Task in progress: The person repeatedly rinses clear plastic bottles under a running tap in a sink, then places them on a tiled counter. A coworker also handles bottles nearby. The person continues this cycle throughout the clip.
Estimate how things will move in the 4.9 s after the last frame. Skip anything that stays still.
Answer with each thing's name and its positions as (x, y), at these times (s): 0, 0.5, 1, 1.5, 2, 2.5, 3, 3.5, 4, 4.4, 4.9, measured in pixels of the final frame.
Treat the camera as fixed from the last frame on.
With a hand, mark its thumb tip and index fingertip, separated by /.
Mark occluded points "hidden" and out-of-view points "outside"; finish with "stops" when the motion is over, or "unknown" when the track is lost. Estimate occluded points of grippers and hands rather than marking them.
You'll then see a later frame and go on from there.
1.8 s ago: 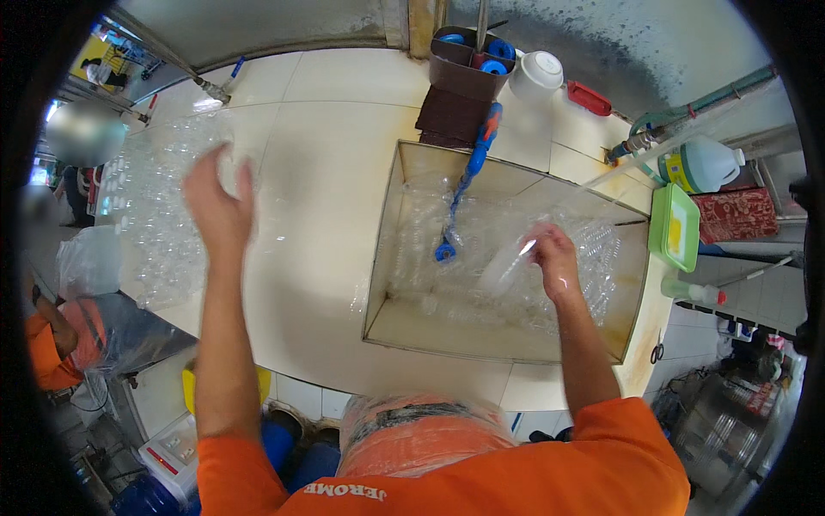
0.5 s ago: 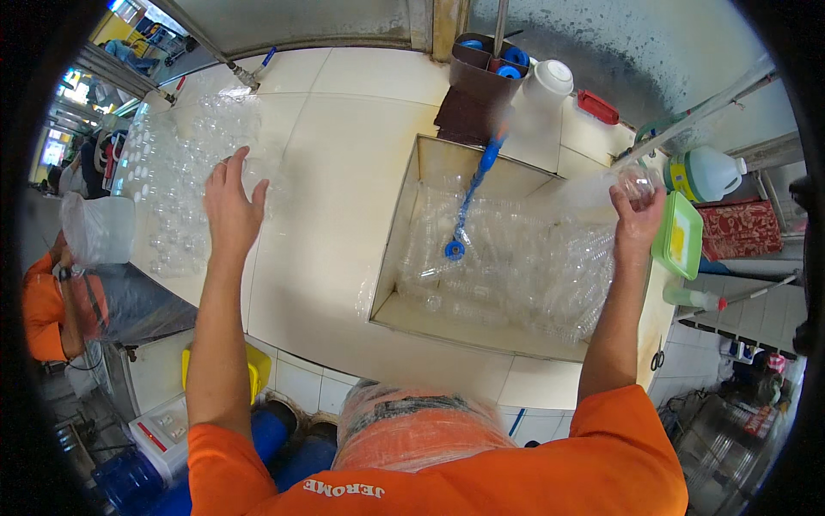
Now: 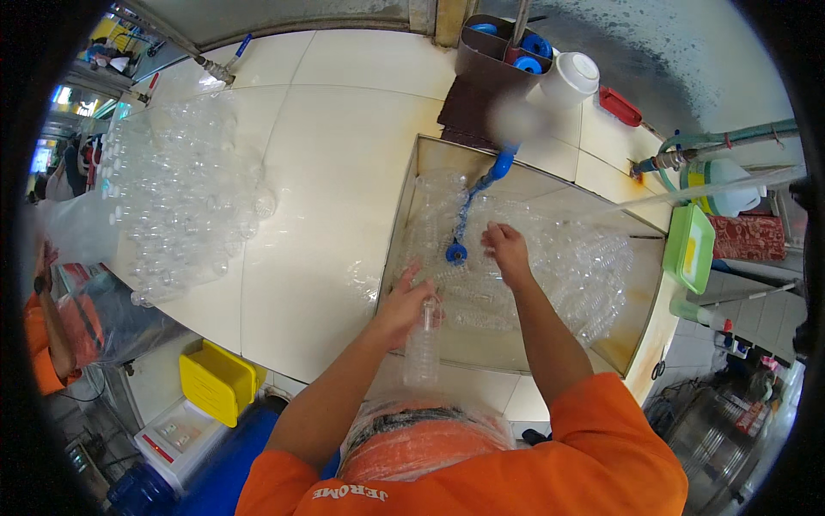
clear plastic bottle: (421, 343) (408, 356) (205, 119) hidden hidden hidden hidden hidden hidden hidden hidden
clear plastic bottle: hidden (485, 224) (615, 216) (434, 304) (460, 331) (234, 172) hidden hidden hidden hidden hidden
clear plastic bottle: hidden hidden hidden hidden hidden (582, 219) (464, 286) (405, 365) (230, 257) hidden hidden
clear plastic bottle: hidden hidden hidden hidden hidden hidden hidden hidden (556, 228) (496, 281) (426, 356)
left hand: (428, 281)/(425, 278) (414, 305)/(426, 300) (209, 112)/(199, 102) (436, 267)/(429, 262) (467, 287)/(481, 284) (253, 178)/(219, 128) (434, 279)/(420, 250) (415, 316)/(430, 316) (235, 261)/(201, 236) (315, 271)/(286, 244) (426, 305)/(428, 303)
right hand: (485, 231)/(485, 229) (479, 232)/(496, 211) (619, 213)/(640, 199) (473, 230)/(475, 224) (460, 226)/(457, 206) (586, 214)/(607, 203) (500, 258)/(486, 271) (493, 237)/(494, 216) (547, 233)/(573, 211) (514, 275)/(521, 247) (479, 251)/(491, 245)

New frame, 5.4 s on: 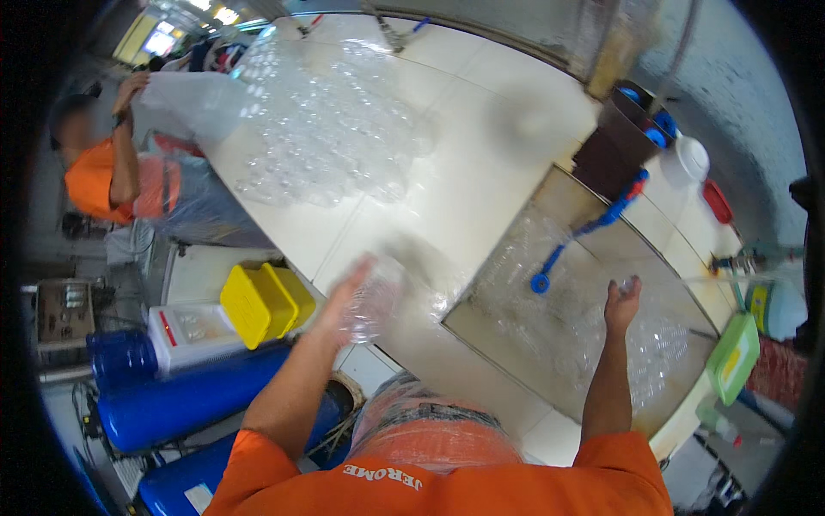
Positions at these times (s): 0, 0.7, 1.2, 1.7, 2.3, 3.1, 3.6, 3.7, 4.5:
clear plastic bottle: (619, 289) (563, 314) (476, 345) (378, 314) (344, 214) (344, 214) hidden hidden hidden
clear plastic bottle: hidden hidden hidden (651, 291) (575, 330) (461, 323) (394, 172) hidden hidden
clear plastic bottle: hidden hidden hidden hidden hidden hidden (708, 290) (588, 321) (478, 345)
left hand: (364, 261)/(379, 263) (480, 302)/(478, 269) (496, 309)/(498, 308) (367, 273)/(377, 269) (447, 290)/(438, 256) (483, 284)/(494, 283) (416, 168)/(408, 127) (480, 233)/(477, 194) (501, 302)/(499, 303)
right hand: (612, 280)/(636, 273) (596, 310)/(588, 303) (637, 338)/(648, 313) (639, 287)/(661, 282) (616, 314)/(599, 316) (583, 320)/(590, 304) (692, 294)/(722, 278) (632, 310)/(650, 290) (620, 341)/(641, 329)

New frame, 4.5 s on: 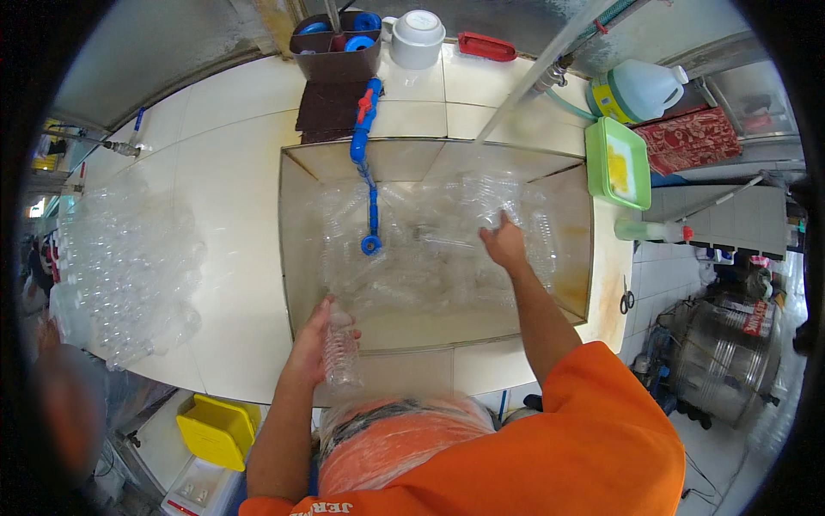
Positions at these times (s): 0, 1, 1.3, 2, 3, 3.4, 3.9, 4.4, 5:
clear plastic bottle: (340, 348) (165, 309) hidden hidden hidden hidden hidden hidden hidden
clear plastic bottle: hidden hidden (463, 178) (365, 313) (166, 296) hidden hidden hidden hidden
clear plastic bottle: hidden hidden hidden hidden (481, 159) (361, 315) (327, 385) (187, 278) (198, 265)
clear plastic bottle: hidden hidden hidden hidden hidden hidden hidden (463, 168) (433, 211)
left hand: (325, 300)/(335, 297) (169, 311)/(142, 305) (179, 329)/(156, 319) (349, 274)/(348, 273) (177, 278)/(148, 268) (344, 273)/(347, 267) (297, 343)/(316, 329) (197, 276)/(168, 248) (255, 330)/(237, 306)
right hand: (483, 235)/(498, 209) (412, 234)/(414, 203) (458, 199)/(475, 166) (412, 209)/(419, 202) (482, 158)/(513, 131) (403, 210)/(406, 203) (411, 218)/(423, 191) (459, 170)/(459, 159) (420, 225)/(431, 203)

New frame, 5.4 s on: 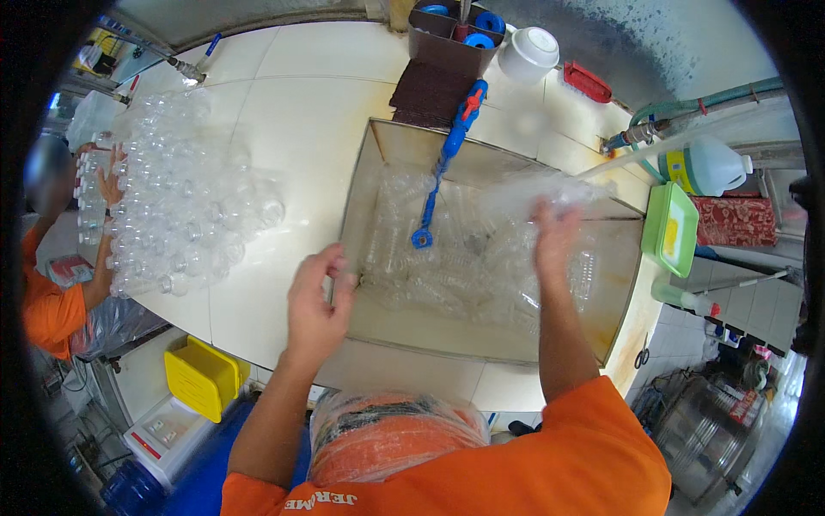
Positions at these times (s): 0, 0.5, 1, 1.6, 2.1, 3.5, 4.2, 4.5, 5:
clear plastic bottle: (541, 197) (387, 340) (332, 365) (210, 276) (210, 276) hidden hidden hidden hidden
clear plastic bottle: hidden hidden hidden (585, 190) (388, 326) (218, 303) (218, 303) hidden hidden
clear plastic bottle: hidden hidden hidden hidden hidden (491, 262) (374, 378) (247, 275) hidden
clear plastic bottle: hidden hidden hidden hidden hidden hidden (464, 260) (545, 191) (461, 270)
left hand: (346, 280)/(340, 248) (383, 293)/(388, 289) (313, 309)/(339, 304) (205, 289)/(173, 276) (387, 284)/(387, 278) (243, 314)/(202, 300) (363, 337)/(378, 319) (258, 283)/(220, 246) (363, 302)/(346, 271)
right hand: (534, 205)/(551, 194) (398, 257)/(403, 243) (465, 275)/(462, 250) (585, 187)/(609, 168) (443, 237)/(448, 222) (506, 249)/(502, 234) (451, 255)/(459, 240) (545, 182)/(561, 173) (482, 229)/(463, 235)

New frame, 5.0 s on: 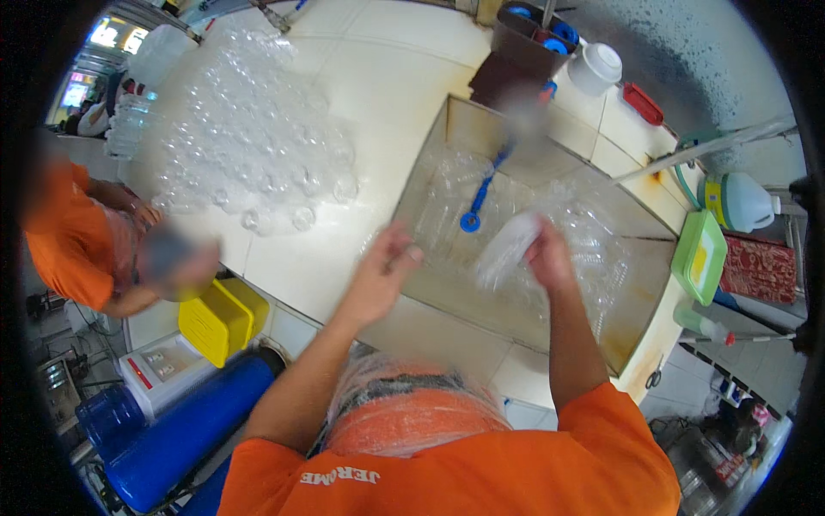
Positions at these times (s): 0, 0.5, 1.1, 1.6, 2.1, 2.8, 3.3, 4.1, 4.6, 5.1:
clear plastic bottle: (507, 252) (434, 338) (357, 280) (261, 165) (274, 160) stops
clear plastic bottle: hidden hidden (582, 209) (519, 235) (427, 300) (288, 241) (257, 197) stops
clear plastic bottle: hidden hidden hidden hidden hidden (568, 200) (577, 195) (384, 296) (306, 176) (306, 171)
clear plastic bottle: hidden hidden hidden hidden hidden hidden hidden hidden (598, 198) (441, 284)
left hand: (416, 253)/(403, 224) (446, 291)/(458, 288) (348, 239)/(368, 228) (268, 163)/(237, 146) (434, 270)/(436, 264) (291, 239)/(265, 220) (263, 230)/(242, 219) (386, 257)/(406, 258) (301, 195)/(282, 159) (433, 253)/(436, 248)
right hand: (533, 215)/(514, 218) (417, 259)/(428, 256) (565, 219)/(595, 192) (533, 230)/(549, 202) (586, 271)/(594, 243) (558, 202)/(580, 193) (554, 197)/(578, 194) (571, 263)/(574, 248) (612, 191)/(619, 180) (530, 228)/(516, 231)

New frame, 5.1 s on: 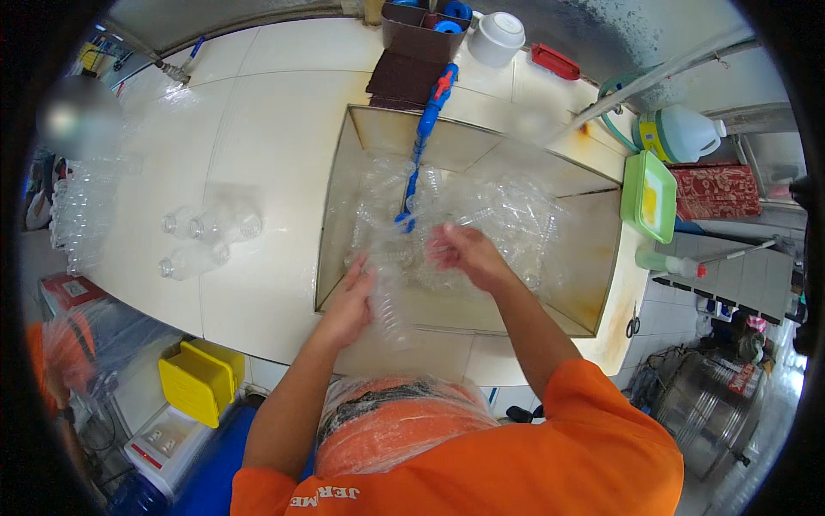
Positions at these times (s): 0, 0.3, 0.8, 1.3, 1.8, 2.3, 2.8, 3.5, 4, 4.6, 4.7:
clear plastic bottle: (387, 297) (370, 324) (318, 318) (223, 262) (223, 262) (223, 262) (223, 262) (223, 262) (223, 262) hidden hidden
clear plastic bottle: hidden hidden hidden (517, 167) (430, 255) (385, 341) (317, 301) (231, 190) stops
clear plastic bottle: hidden hidden hidden hidden hidden hidden (512, 183) (395, 282) (361, 352) (253, 228) (248, 231)
clear plastic bottle: hidden hidden hidden hidden hidden hidden hidden hidden hidden (562, 149) (499, 194)
left hand: (369, 269)/(372, 262) (358, 281)/(386, 291) (275, 290)/(288, 274) (210, 280)/(177, 265) (322, 288)/(309, 261) (367, 291)/(379, 287) (270, 245)/(283, 228) (364, 250)/(360, 246) (354, 292)/(371, 286) (256, 240)/(237, 207) (240, 235)/(216, 209)
right hand: (462, 217)/(450, 223) (461, 266)/(474, 244) (454, 268)/(460, 262) (504, 166)/(520, 160) (468, 197)/(458, 193) (469, 230)/(473, 240) (499, 183)/(520, 162) (447, 228)/(434, 226) (463, 235)/(454, 220) (544, 154)/(571, 138) (514, 183)/(533, 168)

